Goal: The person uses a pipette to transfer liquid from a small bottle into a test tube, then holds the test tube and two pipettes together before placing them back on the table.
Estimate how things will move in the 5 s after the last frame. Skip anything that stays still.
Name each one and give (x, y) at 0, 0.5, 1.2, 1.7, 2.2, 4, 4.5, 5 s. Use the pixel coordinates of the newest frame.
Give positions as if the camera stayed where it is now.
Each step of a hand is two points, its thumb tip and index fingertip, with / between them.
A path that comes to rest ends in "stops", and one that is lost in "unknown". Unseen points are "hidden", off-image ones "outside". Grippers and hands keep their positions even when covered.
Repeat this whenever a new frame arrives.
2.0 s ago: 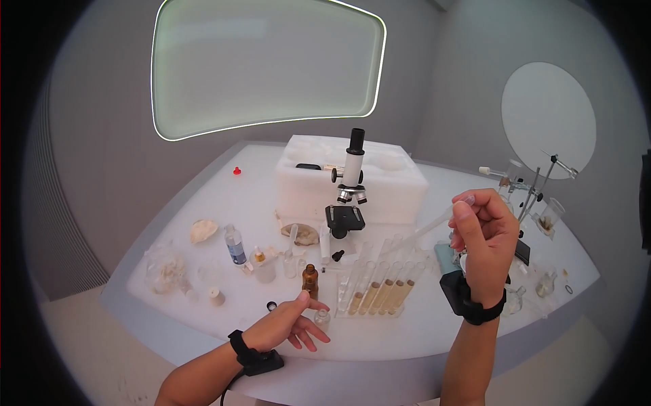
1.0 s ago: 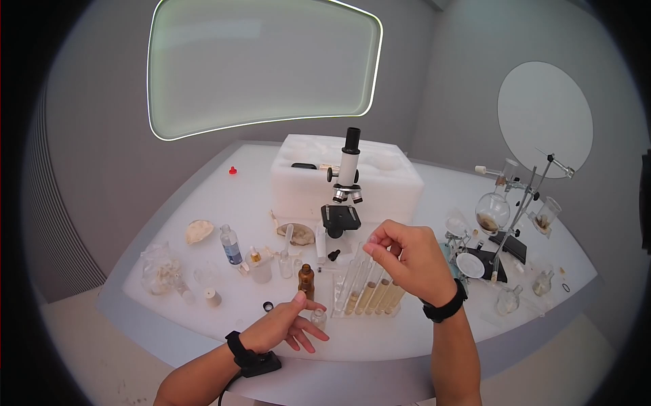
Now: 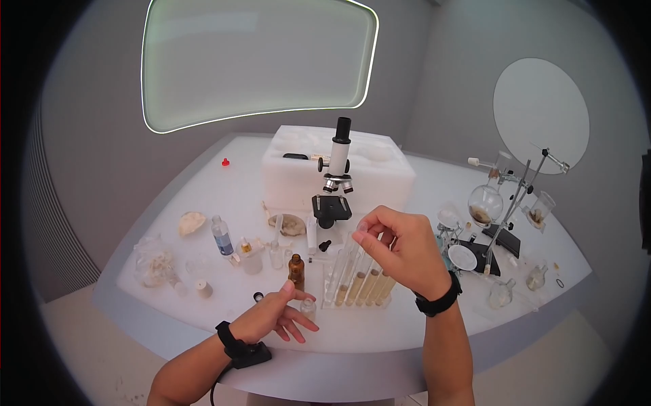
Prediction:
clear plastic pipette: (350, 260) (381, 231) (319, 280) (304, 286) (304, 288) (346, 265) (348, 264) (357, 251)
right hand: (361, 237)/(368, 236) (401, 212)/(407, 214) (330, 265)/(337, 256) (307, 274)/(317, 269) (307, 271)/(316, 269) (356, 240)/(364, 244) (356, 243)/(364, 243) (366, 227)/(374, 228)

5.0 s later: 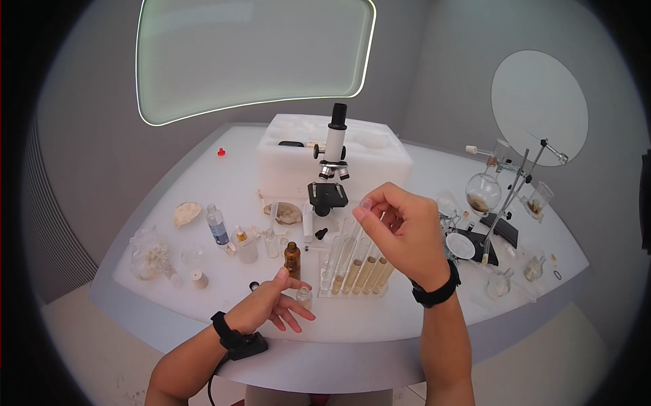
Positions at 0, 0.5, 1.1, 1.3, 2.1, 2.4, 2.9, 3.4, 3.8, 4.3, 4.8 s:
clear plastic pipette: (353, 236) (382, 215) (303, 269) (301, 274) (303, 277) (310, 267) (414, 200) (384, 213) (351, 246) stops
right hand: (362, 212)/(371, 212) (409, 191)/(418, 195) (303, 254)/(316, 249) (297, 259)/(309, 253) (298, 254)/(313, 256) (309, 248)/(325, 243) (444, 173)/(447, 180) (397, 189)/(403, 195) (357, 225)/(364, 223) (360, 231)/(367, 231) (360, 228)/(367, 230)

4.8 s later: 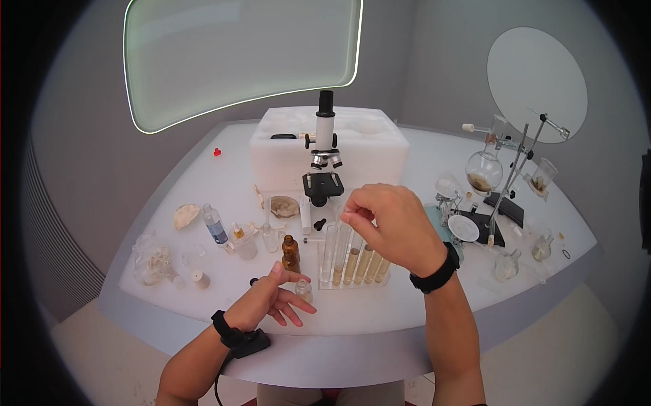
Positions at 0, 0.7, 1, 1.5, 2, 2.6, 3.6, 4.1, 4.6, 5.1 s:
clear plastic pipette: (344, 239) (341, 243) (341, 243) (342, 230) (357, 207) (374, 186) (285, 251) (282, 263) (287, 263) (286, 258)
right hand: (351, 215)/(358, 217) (346, 220)/(357, 218) (348, 221)/(356, 218) (347, 205)/(345, 195) (363, 177)/(372, 138) (390, 161)/(394, 137) (288, 243)/(283, 224) (282, 252)/(270, 235) (287, 247)/(273, 232) (288, 241)/(277, 228)

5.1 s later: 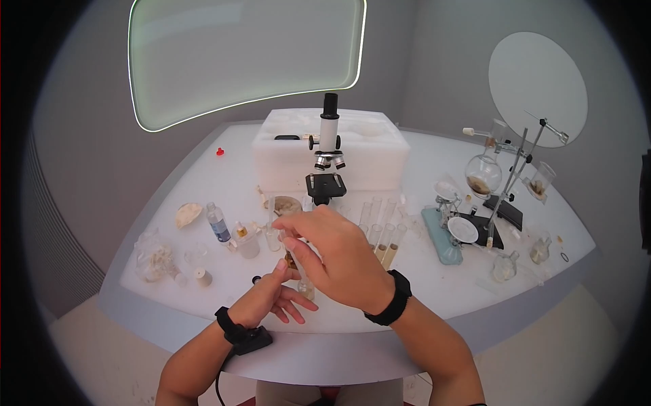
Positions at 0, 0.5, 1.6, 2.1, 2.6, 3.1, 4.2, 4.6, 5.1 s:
clear plastic pipette: (292, 254) (397, 167) (356, 206) (345, 240) (343, 242) (344, 242) (344, 241) (345, 225) (358, 191)
right hand: (295, 238)/(284, 225) (423, 146)/(416, 123) (373, 177)/(368, 164) (355, 214)/(356, 212) (352, 221)/(358, 218) (352, 219)/(357, 217) (353, 219)/(357, 215) (353, 197)/(355, 191) (372, 159)/(377, 142)

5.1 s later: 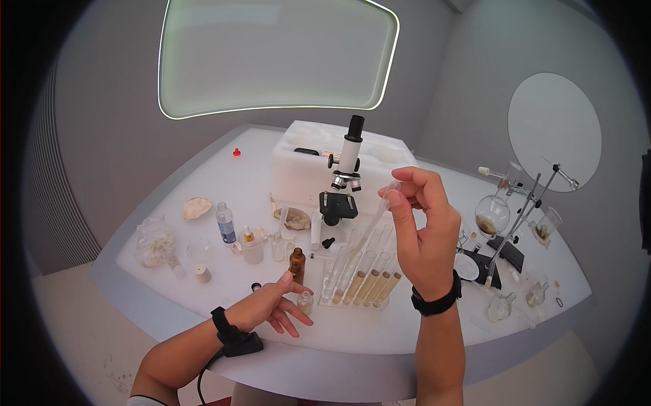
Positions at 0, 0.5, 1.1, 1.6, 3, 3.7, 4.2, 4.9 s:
clear plastic pipette: (375, 220) (385, 214) (379, 228) (310, 260) (297, 278) (303, 272) (388, 216) (417, 212)
right hand: (393, 192)/(400, 176) (405, 185)/(408, 174) (413, 205)/(423, 183) (316, 242)/(315, 227) (293, 260)/(299, 260) (304, 261)/(302, 243) (411, 204)/(413, 189) (446, 190)/(449, 188)

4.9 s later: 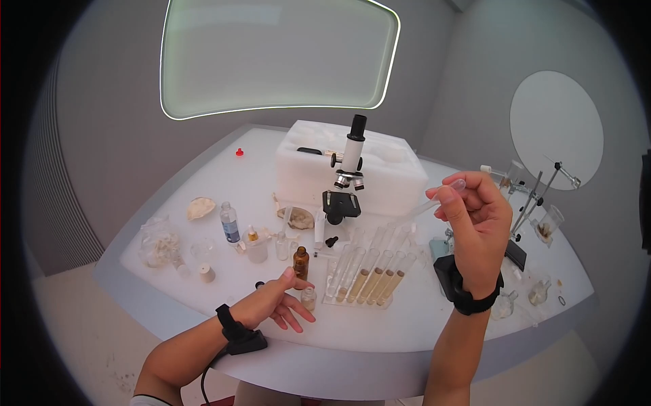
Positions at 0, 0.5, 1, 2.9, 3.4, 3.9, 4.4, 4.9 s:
clear plastic pipette: (418, 210) (383, 226) (368, 239) (354, 263) (353, 264) (356, 255) (368, 230) (405, 215)
right hand: (447, 188)/(449, 186) (397, 201)/(401, 200) (376, 214)/(385, 214) (365, 244)/(372, 244) (365, 247)/(372, 245) (369, 238)/(372, 231) (385, 211)/(384, 195) (440, 198)/(443, 179)

